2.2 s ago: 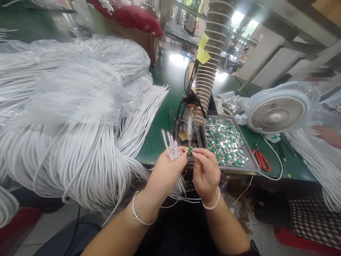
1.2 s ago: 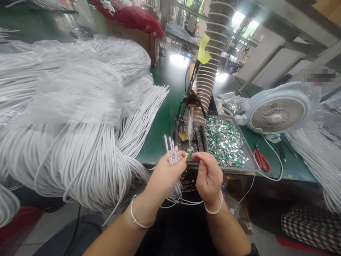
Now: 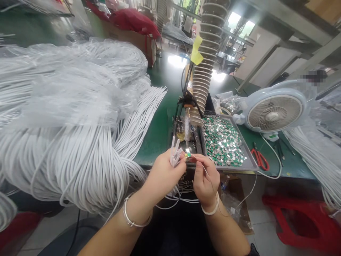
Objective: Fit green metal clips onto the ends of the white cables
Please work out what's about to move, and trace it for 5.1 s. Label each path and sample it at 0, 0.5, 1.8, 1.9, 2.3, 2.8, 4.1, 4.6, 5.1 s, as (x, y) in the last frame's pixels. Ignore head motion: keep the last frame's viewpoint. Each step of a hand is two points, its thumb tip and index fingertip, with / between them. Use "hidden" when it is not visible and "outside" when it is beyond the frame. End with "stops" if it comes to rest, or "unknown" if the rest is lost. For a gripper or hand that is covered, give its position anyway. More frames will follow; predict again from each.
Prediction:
bundle of white cables: (175, 156) (175, 150) (174, 163) (175, 170) (168, 175) (176, 183) (170, 166) (171, 168) (171, 169)
thin solder wire: (210, 181) (203, 167) (203, 176) (205, 185) (229, 180) (259, 180) (214, 180) (208, 182) (207, 182)
green metal clip: (188, 153) (187, 147) (187, 158) (188, 164) (212, 186) (210, 195) hidden hidden hidden
green metal clip: hidden hidden hidden hidden hidden hidden (196, 165) (189, 164) (188, 165)
left hand: (184, 159)/(185, 161) (185, 153)/(186, 155) (185, 162)/(186, 166) (185, 167)/(186, 173) (180, 171)/(179, 182) (182, 190)/(185, 187) (184, 164)/(183, 167) (186, 167)/(186, 166) (187, 168)/(187, 168)
right hand: (198, 163)/(194, 158) (195, 159)/(190, 154) (194, 164)/(187, 162) (195, 168)/(188, 166) (218, 171)/(213, 168) (233, 160)/(225, 158) (203, 162)/(198, 162) (195, 165)/(193, 165) (194, 166)/(191, 168)

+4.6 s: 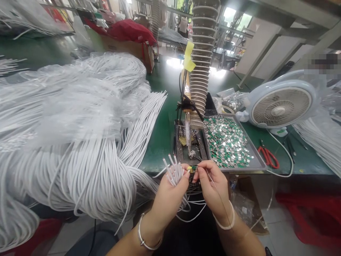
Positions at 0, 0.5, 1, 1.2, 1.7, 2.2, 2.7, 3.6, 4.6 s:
bundle of white cables: (175, 174) (175, 174) (175, 172) (175, 170) (174, 167) (175, 163) (175, 158) (175, 159) (176, 165)
thin solder wire: (214, 186) (213, 186) (212, 190) (215, 193) (211, 189) (210, 186) (209, 181) (209, 182) (212, 185)
green metal clip: (193, 169) (193, 169) (192, 168) (192, 166) (192, 163) (192, 159) (191, 154) (191, 156) (191, 161)
left hand: (191, 171)/(191, 170) (191, 173)/(192, 172) (189, 171)/(188, 168) (189, 168)/(189, 166) (189, 166)/(190, 164) (189, 162)/(190, 160) (189, 158)/(189, 155) (189, 159)/(189, 157) (189, 167)/(190, 167)
right hand: (200, 168)/(197, 169) (199, 170)/(195, 172) (204, 173)/(198, 166) (206, 179)/(205, 168) (201, 176)/(195, 172) (200, 171)/(194, 166) (199, 166)/(192, 161) (199, 167)/(192, 163) (202, 168)/(196, 161)

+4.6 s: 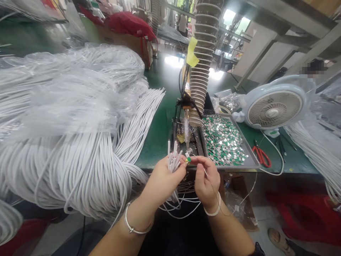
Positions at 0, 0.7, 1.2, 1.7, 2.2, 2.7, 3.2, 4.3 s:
bundle of white cables: (174, 161) (174, 152) (173, 151) (173, 155) (174, 171) (173, 163) (174, 155) (173, 154)
thin solder wire: (209, 181) (204, 170) (204, 169) (205, 172) (207, 183) (210, 177) (207, 171) (206, 170)
green metal clip: (188, 158) (187, 150) (187, 149) (187, 151) (191, 168) (186, 158) (187, 151) (186, 150)
left hand: (187, 164)/(187, 164) (186, 154)/(186, 155) (186, 152)/(186, 154) (185, 156)/(185, 158) (187, 170)/(187, 179) (185, 162)/(186, 166) (186, 156)/(186, 160) (186, 153)/(185, 157)
right hand: (200, 166)/(194, 159) (196, 162)/(190, 157) (196, 160)/(190, 156) (196, 162)/(189, 158) (196, 171)/(189, 166) (199, 167)/(193, 165) (197, 161)/(191, 159) (196, 161)/(189, 159)

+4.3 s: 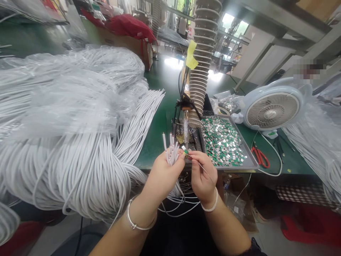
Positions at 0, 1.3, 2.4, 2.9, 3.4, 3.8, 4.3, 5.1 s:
bundle of white cables: (172, 154) (172, 166) (170, 165) (169, 163) (170, 159) (171, 157) stops
thin solder wire: (205, 171) (223, 174) (204, 181) (206, 183) (207, 180) stops
green metal clip: (185, 151) (214, 175) hidden hidden hidden hidden hidden hidden
green metal clip: hidden hidden (188, 159) (187, 158) (188, 155) stops
left hand: (185, 154)/(184, 157) (182, 166)/(183, 164) (185, 162)/(186, 160) (183, 161)/(184, 159) (187, 159)/(186, 157) (188, 156)/(186, 154) (188, 153)/(186, 152) (187, 156)/(186, 154)
right hand: (195, 162)/(189, 159) (217, 149)/(215, 148) (192, 159)/(190, 160) (200, 166)/(197, 153) (198, 165)/(192, 161) (198, 163)/(191, 159) stops

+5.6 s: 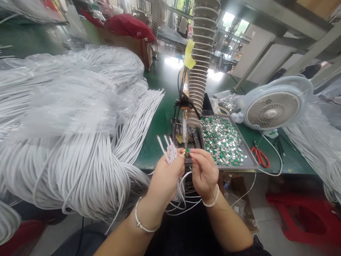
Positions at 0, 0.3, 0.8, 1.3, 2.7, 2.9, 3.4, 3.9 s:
bundle of white cables: (170, 154) (170, 154) (170, 156) (170, 161) (171, 151) (170, 151) (170, 151) (170, 159)
thin solder wire: (205, 175) (205, 175) (205, 175) (207, 179) (204, 168) (204, 168) (202, 169) (203, 175)
green metal clip: (188, 151) (188, 150) (187, 151) (189, 162) (185, 149) (185, 149) (184, 148) (185, 154)
left hand: (188, 154)/(186, 152) (187, 154)/(185, 151) (187, 155)/(185, 154) (187, 162)/(187, 166) (185, 154)/(184, 154) (185, 153)/(183, 155) (184, 153)/(183, 154) (183, 160)/(183, 162)

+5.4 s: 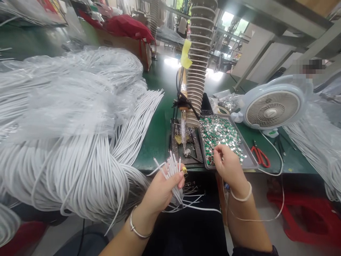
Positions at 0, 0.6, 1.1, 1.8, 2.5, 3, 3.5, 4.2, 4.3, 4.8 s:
bundle of white cables: (172, 169) (168, 168) (169, 167) (168, 169) (170, 163) (171, 160) (170, 156) (170, 157) (170, 157) (169, 163)
thin solder wire: (225, 178) (207, 188) (203, 184) (202, 185) (203, 185) (203, 180) stops
green metal clip: (213, 149) (190, 169) (188, 164) (187, 165) (187, 158) (187, 155) (187, 152) (187, 152) (187, 152) (188, 160)
left hand: (186, 171)/(183, 167) (180, 162)/(183, 167) (185, 165)/(182, 173) (184, 167)/(181, 175) (185, 161)/(185, 159) (186, 159)/(186, 155) (186, 157)/(186, 154) (186, 157)/(186, 153) (186, 157)/(186, 154) (186, 162)/(185, 167)
right hand: (215, 152)/(213, 154) (197, 169)/(192, 169) (192, 168)/(190, 166) (192, 168)/(187, 166) (196, 173)/(191, 166) (196, 168)/(190, 162) (196, 165)/(189, 160) stops

